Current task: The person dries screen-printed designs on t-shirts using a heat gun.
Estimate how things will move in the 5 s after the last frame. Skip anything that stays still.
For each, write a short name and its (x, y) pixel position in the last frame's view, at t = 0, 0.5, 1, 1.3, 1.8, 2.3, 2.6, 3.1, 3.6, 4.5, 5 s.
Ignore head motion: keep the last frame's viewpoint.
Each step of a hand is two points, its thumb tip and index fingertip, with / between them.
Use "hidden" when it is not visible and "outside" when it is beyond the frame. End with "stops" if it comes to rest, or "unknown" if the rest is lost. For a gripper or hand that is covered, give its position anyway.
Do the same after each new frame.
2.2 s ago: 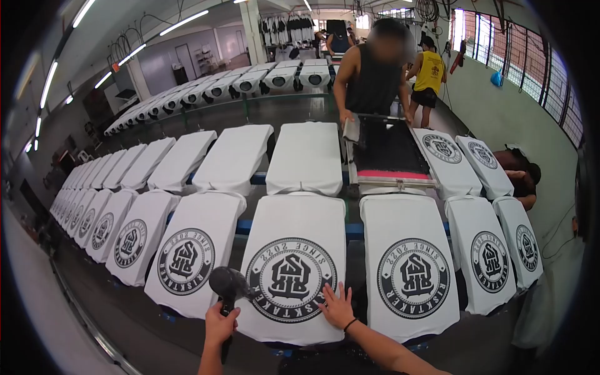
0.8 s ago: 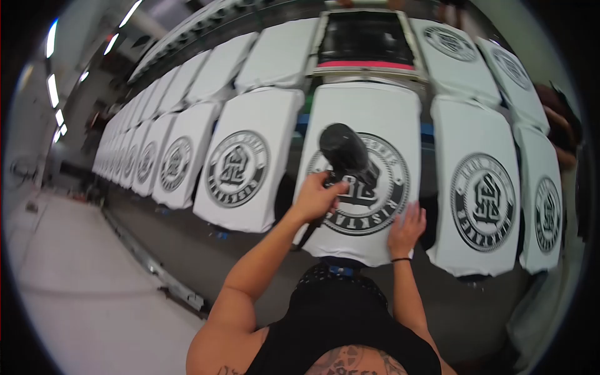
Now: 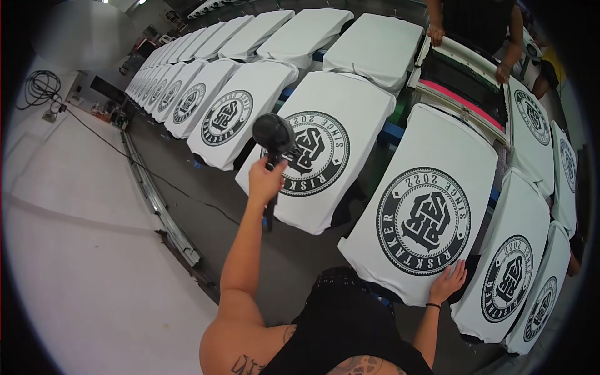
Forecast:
black hair-dryer-style heat gun: (274, 136) (314, 112) (455, 254) (509, 288) (530, 278) (515, 310) (522, 317) (541, 307) (554, 293) (516, 312) (533, 272)
left hand: (286, 162)/(282, 164) (317, 137)/(311, 140) (437, 286)/(432, 279) (494, 319)/(491, 310) (518, 300)/(513, 298) (504, 334)/(500, 328) (510, 339)/(508, 333) (529, 326)/(528, 320) (542, 310)/(540, 303) (503, 336)/(501, 325) (522, 295)/(517, 292)
right hand: (450, 268)/(461, 260) (447, 268)/(459, 260) (474, 291)/(479, 284) (505, 323)/(512, 318) (512, 319)/(518, 314) (513, 320)/(519, 315) unknown

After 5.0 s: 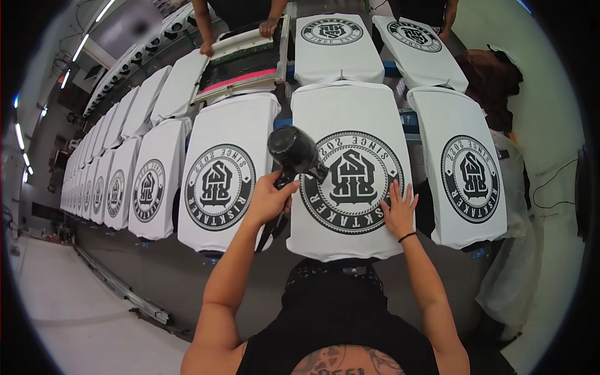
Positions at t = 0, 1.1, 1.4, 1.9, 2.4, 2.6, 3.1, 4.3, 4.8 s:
black hair-dryer-style heat gun: (293, 152) (372, 170) (322, 181) (344, 132) (329, 176) (293, 158) (340, 108) (300, 113) (277, 189)
left hand: (298, 182)/(294, 184) (386, 207)/(374, 201) (339, 213)/(330, 212) (355, 160)/(349, 166) (344, 208)/(332, 205) (309, 185)/(305, 190) (349, 135)/(343, 141) (313, 135)/(309, 143) (296, 214)/(293, 219)
right hand: (382, 203)/(393, 184) (403, 197)/(403, 180) unknown

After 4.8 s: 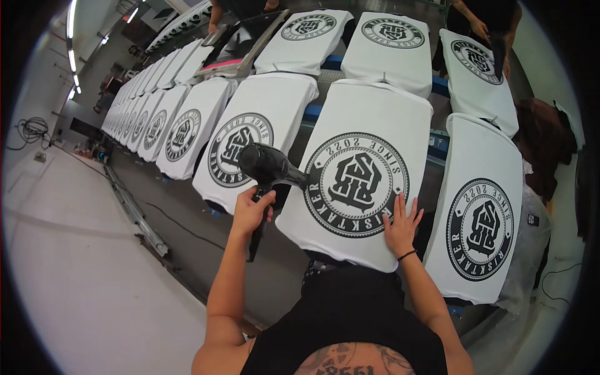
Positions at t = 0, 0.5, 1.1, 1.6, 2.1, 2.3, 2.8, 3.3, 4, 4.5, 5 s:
black hair-dryer-style heat gun: (267, 166) (296, 219) (395, 194) (407, 133) (353, 109) (346, 145) (276, 177) (307, 239) (492, 222) (484, 234) (488, 274)
left hand: (275, 193)/(273, 197) (299, 253)/(298, 244) (386, 228)/(378, 220) (399, 164)/(393, 164) (353, 139)/(345, 140) (346, 179)/(339, 181) (287, 208)/(283, 206) (313, 272)/(308, 268) (484, 255)/(475, 253) (484, 263)/(476, 264) (488, 302)/(482, 297)
right hand: (385, 216)/(399, 196) (389, 218)/(401, 200) (404, 235)/(417, 220) (381, 219)/(396, 201) (381, 218)/(396, 199) (383, 215)/(400, 197) (378, 222)/(391, 202) (397, 277)/(399, 274) (500, 268)/(510, 259) (503, 265)/(513, 253) (505, 265)/(513, 253)

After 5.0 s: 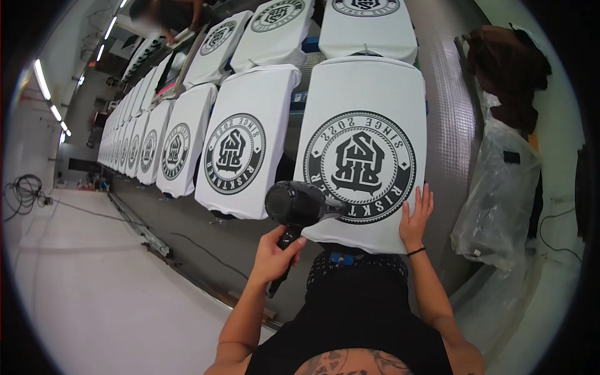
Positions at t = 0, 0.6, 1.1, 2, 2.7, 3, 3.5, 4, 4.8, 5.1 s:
black hair-dryer-style heat gun: (295, 204) (381, 172) (397, 138) (271, 150) (363, 86) (391, 109) (395, 145) (383, 107) (281, 123) (271, 165)
left hand: (304, 239)/(302, 233) (380, 213)/(370, 209) (397, 180)/(386, 174) (281, 179)/(278, 182) (362, 116)/(355, 120) (388, 144)/(381, 145) (388, 184)/(380, 181) (379, 145)/(374, 144) (290, 152)/(287, 159) (282, 195)/(280, 200)
right hand: (406, 203)/(418, 187) (408, 212)/(422, 197) (414, 212)/(429, 198) (390, 197)/(406, 175) (391, 196)/(404, 177) (393, 196)/(405, 177) (412, 211)/(419, 197) (391, 197)/(406, 175) stops

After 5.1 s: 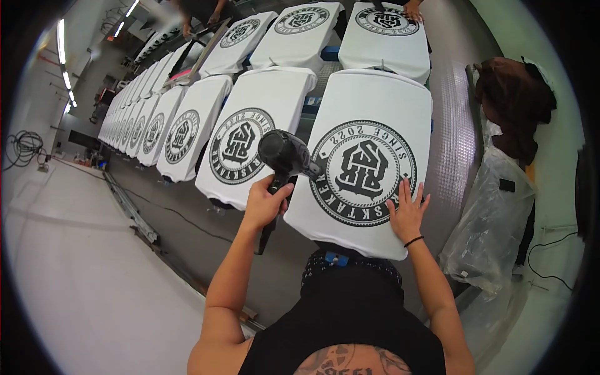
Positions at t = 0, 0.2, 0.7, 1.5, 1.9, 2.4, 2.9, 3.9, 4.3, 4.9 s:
black hair-dryer-style heat gun: (285, 155) (286, 169) (339, 197) (418, 139) (387, 91) (307, 96) (276, 167) (408, 140) (344, 165) (331, 120)
left hand: (292, 185)/(288, 189) (293, 202)/(289, 206) (338, 233)/(334, 229) (411, 175)/(402, 176) (385, 119)/(379, 123) (313, 121)/(308, 128) (281, 198)/(277, 200) (401, 179)/(394, 175) (344, 200)/(339, 198) (337, 150)/(332, 152)

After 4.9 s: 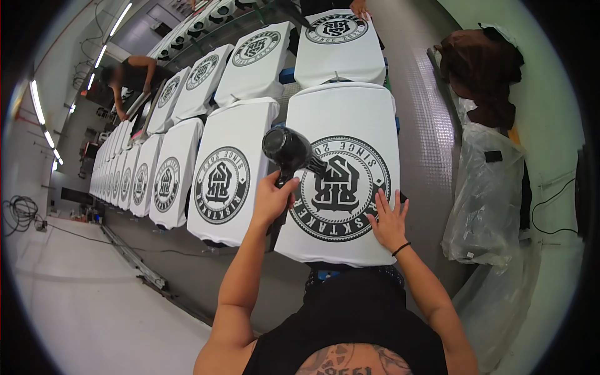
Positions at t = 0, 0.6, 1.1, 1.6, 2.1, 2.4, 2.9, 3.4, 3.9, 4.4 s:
black hair-dryer-style heat gun: (288, 151) (304, 171) (283, 218) (207, 287) (159, 287) (139, 253) (131, 216) (128, 205) (128, 187) (128, 180)
left hand: (298, 178)/(296, 180) (313, 206)/(310, 203) (288, 255)/(287, 241) (211, 307)/(202, 294) (171, 299)/(170, 295) (146, 263)/(149, 264) (134, 226)/(138, 228) (129, 215)/(131, 216) (129, 197)/(131, 201) (129, 189)/(131, 194)
right hand: (370, 216)/(379, 194) (371, 213)/(380, 191) (340, 231)/(341, 200) (218, 300)/(194, 272) (166, 298)/(146, 278) (169, 239)/(167, 229) (171, 214)/(169, 203) (175, 200)/(175, 190) (174, 187)/(176, 177) (173, 187)/(176, 177)

